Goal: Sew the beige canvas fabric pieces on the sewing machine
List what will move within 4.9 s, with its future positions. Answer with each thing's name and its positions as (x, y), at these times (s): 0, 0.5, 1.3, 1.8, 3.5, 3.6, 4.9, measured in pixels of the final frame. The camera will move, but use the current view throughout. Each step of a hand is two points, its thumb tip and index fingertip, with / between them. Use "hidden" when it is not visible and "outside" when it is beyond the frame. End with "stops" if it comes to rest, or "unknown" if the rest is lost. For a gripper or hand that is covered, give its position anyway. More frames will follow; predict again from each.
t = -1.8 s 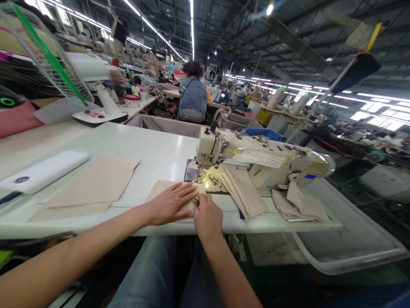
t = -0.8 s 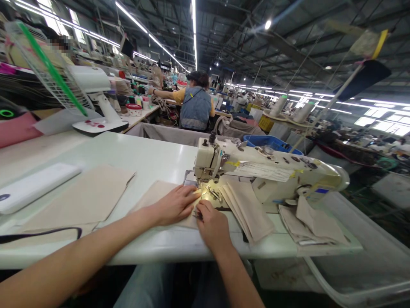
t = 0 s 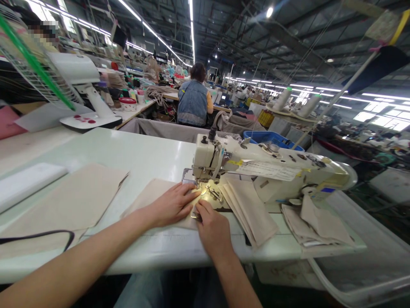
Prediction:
beige canvas piece: (163, 203) (163, 204) (162, 203) (162, 201) (168, 186) (169, 184) (170, 178)
left hand: (192, 204)/(200, 195) (192, 204)/(200, 195) (192, 205)/(201, 195) (192, 204)/(200, 194) (190, 214)/(195, 210) (191, 210)/(195, 207) (192, 202)/(196, 201)

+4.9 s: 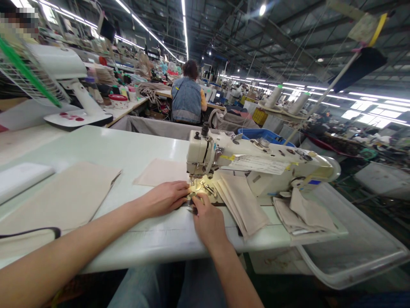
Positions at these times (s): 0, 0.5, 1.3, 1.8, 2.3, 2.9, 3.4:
beige canvas piece: (164, 175) (166, 172) (165, 170) (165, 170) (154, 184) (162, 204) (150, 240)
small dark thread snips: (193, 209) (193, 209) (193, 210) (193, 209) (202, 208) (208, 212) (227, 238)
left hand: (187, 198)/(190, 197) (187, 194)/(192, 193) (189, 190)/(193, 187) (189, 190)/(193, 188) (176, 202)/(179, 191) (160, 203)/(166, 205) (156, 203)/(163, 199)
right hand: (196, 209)/(192, 199) (198, 211)/(192, 200) (199, 213)/(192, 201) (197, 212)/(191, 201) (204, 208)/(198, 202) (203, 206)/(198, 205) (217, 220)/(207, 224)

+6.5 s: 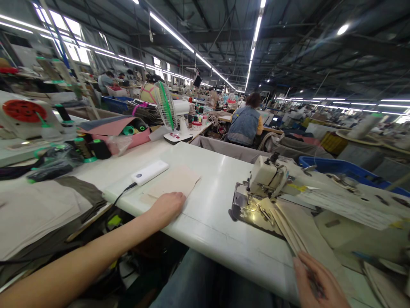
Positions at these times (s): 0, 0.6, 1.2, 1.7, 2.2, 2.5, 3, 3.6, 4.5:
beige canvas piece: (174, 184) (184, 183) (214, 212) (238, 232) (246, 237) (247, 238) (242, 238) (243, 236) (248, 243)
small dark thread snips: hidden (229, 231) (252, 216) (284, 247) (293, 253) (295, 255) (291, 255) (285, 251) (296, 252)
left hand: (178, 204)/(180, 207) (190, 182)/(188, 184) (207, 193)/(207, 177) (223, 216)/(218, 209) (220, 212)/(214, 208) (222, 214)/(220, 214) (222, 205)/(213, 207) (222, 200)/(217, 200) (221, 196)/(225, 202)

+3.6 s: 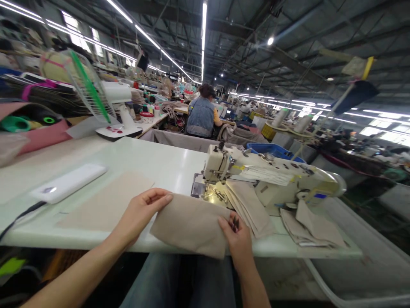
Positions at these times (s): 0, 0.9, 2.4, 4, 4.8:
beige canvas piece: (192, 225) (200, 229) (206, 223) (197, 220) (192, 222)
small dark thread snips: (234, 224) (242, 222) (248, 222) (245, 227) (237, 233)
left hand: (175, 197)/(172, 198) (174, 193)/(181, 198) (170, 220)/(177, 222) (176, 199)/(170, 198) (167, 194)/(163, 194)
right hand: (220, 218)/(219, 214) (229, 213)/(227, 216) (230, 214)/(236, 215) (228, 219)/(230, 217) (217, 226)/(215, 224)

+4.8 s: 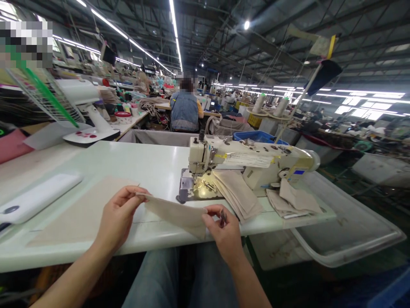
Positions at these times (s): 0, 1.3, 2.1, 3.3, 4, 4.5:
beige canvas piece: (177, 216) (175, 223) (186, 225) (183, 235) (187, 236) (187, 236)
small dark thread snips: (222, 219) (226, 208) hidden (218, 217) (220, 224) (220, 224)
left hand: (147, 194)/(144, 195) (151, 197)/(147, 200) (162, 210)/(162, 202) (194, 208)/(194, 212) (196, 211)/(195, 215) (195, 212)/(194, 215)
right hand: (203, 215)/(202, 215) (212, 204)/(209, 210) unknown

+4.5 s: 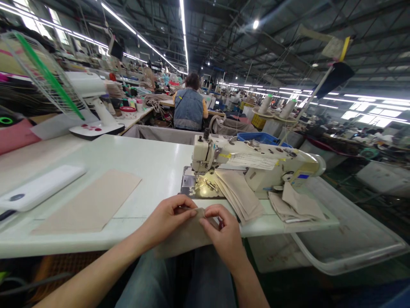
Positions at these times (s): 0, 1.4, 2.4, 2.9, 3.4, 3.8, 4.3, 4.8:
beige canvas piece: (188, 234) (188, 242) (189, 237) (188, 235) (191, 236) (195, 243) (184, 223) (166, 228)
small dark thread snips: (221, 224) (210, 223) (205, 232) (202, 240) (214, 235) (224, 223) (234, 220) (223, 221)
left hand: (197, 211)/(195, 214) (199, 212)/(196, 216) (201, 210)/(195, 219) (199, 206)/(190, 218) (197, 213)/(198, 219) (202, 214)/(201, 221) (187, 194)/(185, 200) (187, 182)/(187, 187)
right hand: (203, 219)/(205, 221) (204, 219)/(197, 217) (211, 222)/(197, 218) (213, 226)/(198, 219) (212, 221)/(202, 217) (204, 220)/(203, 217) (212, 223)/(214, 216) (204, 220)/(205, 224)

